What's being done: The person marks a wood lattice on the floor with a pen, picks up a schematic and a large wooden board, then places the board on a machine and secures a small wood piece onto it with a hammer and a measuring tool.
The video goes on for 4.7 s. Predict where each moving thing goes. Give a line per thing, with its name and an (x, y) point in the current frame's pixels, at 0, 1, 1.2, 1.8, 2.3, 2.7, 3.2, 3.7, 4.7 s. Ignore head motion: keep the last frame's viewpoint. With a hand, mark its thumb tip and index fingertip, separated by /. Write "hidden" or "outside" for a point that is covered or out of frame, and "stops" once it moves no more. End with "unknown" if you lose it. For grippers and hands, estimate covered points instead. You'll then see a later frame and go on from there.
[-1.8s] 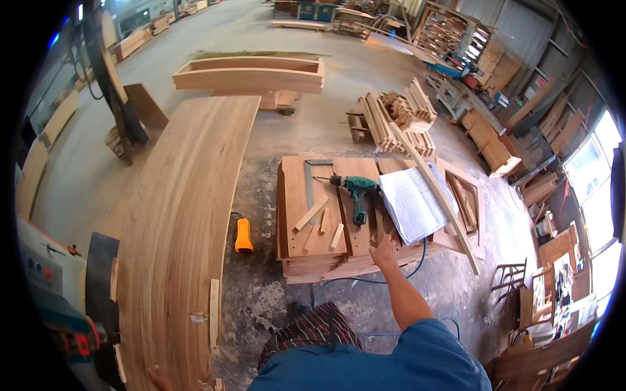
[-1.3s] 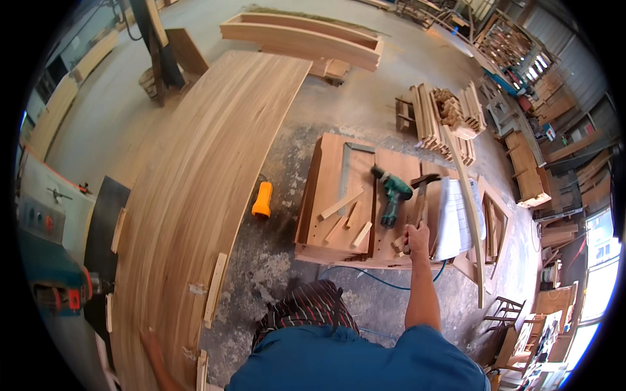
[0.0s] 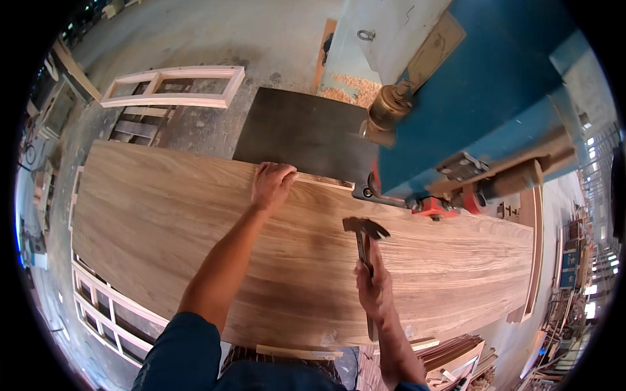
claw hammer with wooden handle: (366, 260) (347, 210) (332, 207) (321, 195) (318, 196) (314, 198) (336, 242) (359, 263) (356, 264)
left hand: (295, 175)/(293, 171) (297, 175)/(296, 168) (291, 173)/(291, 168) (292, 174)/(283, 175) (291, 177)/(286, 172) (289, 175)/(285, 171) (293, 179)/(291, 168) (288, 176)/(286, 171) (323, 185)/(318, 180)
right hand: (362, 266)/(374, 240) (344, 208)/(347, 177) (335, 208)/(337, 176) (322, 198)/(321, 164) (321, 199)/(319, 168) (317, 204)/(310, 172) (334, 237)/(337, 217) (364, 272)/(374, 260) (352, 268)/(367, 252)

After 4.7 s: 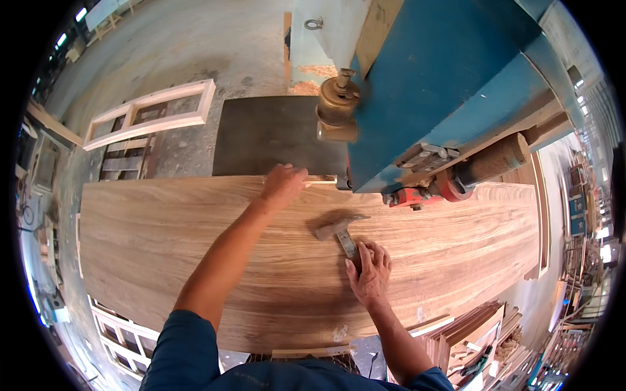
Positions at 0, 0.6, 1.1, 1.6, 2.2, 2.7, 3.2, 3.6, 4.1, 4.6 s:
claw hammer with wooden handle: (353, 258) (347, 257) (345, 264) (345, 264) (345, 264) (345, 264) (346, 260) (395, 264) (436, 208) (429, 205)
left hand: (306, 185)/(300, 181) (303, 179)/(303, 175) (296, 183)/(295, 175) (276, 194)/(274, 186) (274, 192)/(272, 183) (275, 195)/(273, 186) (301, 177)/(296, 169) (332, 205)/(327, 198) (393, 179)/(387, 179) (392, 181)/(388, 184)
right hand: (350, 262)/(362, 244) (344, 263)/(358, 244) (421, 185)/(430, 175) (414, 184)/(421, 178) (415, 184)/(421, 179) (415, 151)/(428, 141) (341, 274)/(355, 262) (395, 282)/(396, 272) (429, 212)/(438, 185) (424, 214)/(430, 186)

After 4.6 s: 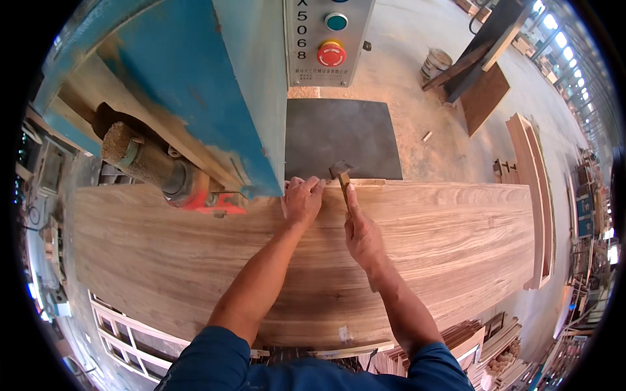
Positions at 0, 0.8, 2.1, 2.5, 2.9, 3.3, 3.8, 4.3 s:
claw hammer with wooden handle: (352, 211) (391, 214) (383, 266) (384, 267) (382, 267) (405, 266) (437, 254) (440, 255)
left hand: (322, 183)/(318, 187) (322, 183)/(315, 187) (325, 186)/(321, 180) (323, 187)/(318, 179) (321, 184)/(316, 179) (319, 186)/(313, 183) (315, 181)/(313, 179) (308, 179)/(305, 178)
right hand: (352, 222)/(355, 189) (386, 223)/(397, 194) (379, 268)/(384, 252) (378, 269)/(384, 252) (375, 270)/(383, 252) (397, 272)/(407, 255) (430, 273)/(445, 256) (433, 277)/(447, 263)

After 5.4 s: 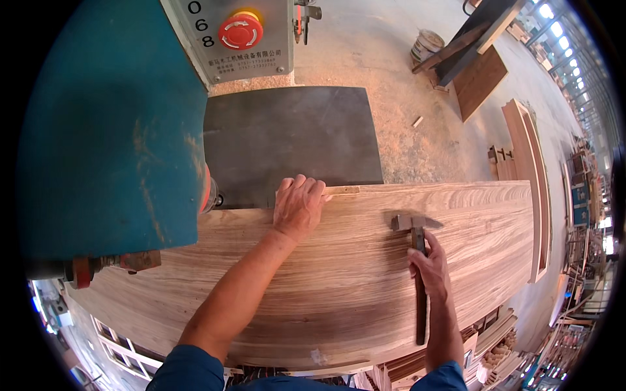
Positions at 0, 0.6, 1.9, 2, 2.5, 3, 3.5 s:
claw hammer with wooden handle: (420, 264) (407, 175) (425, 259) stops
left hand: (326, 195)/(319, 194) (327, 196)/(318, 196) (281, 170)/(280, 167) (279, 169)/(280, 167) (282, 170)/(282, 165) (179, 263)/(170, 245) (175, 259)/(163, 245)
right hand: (413, 255)/(415, 238) (401, 181)/(389, 160) (419, 260)/(429, 243) (419, 258)/(431, 242) (418, 256)/(430, 236) stops

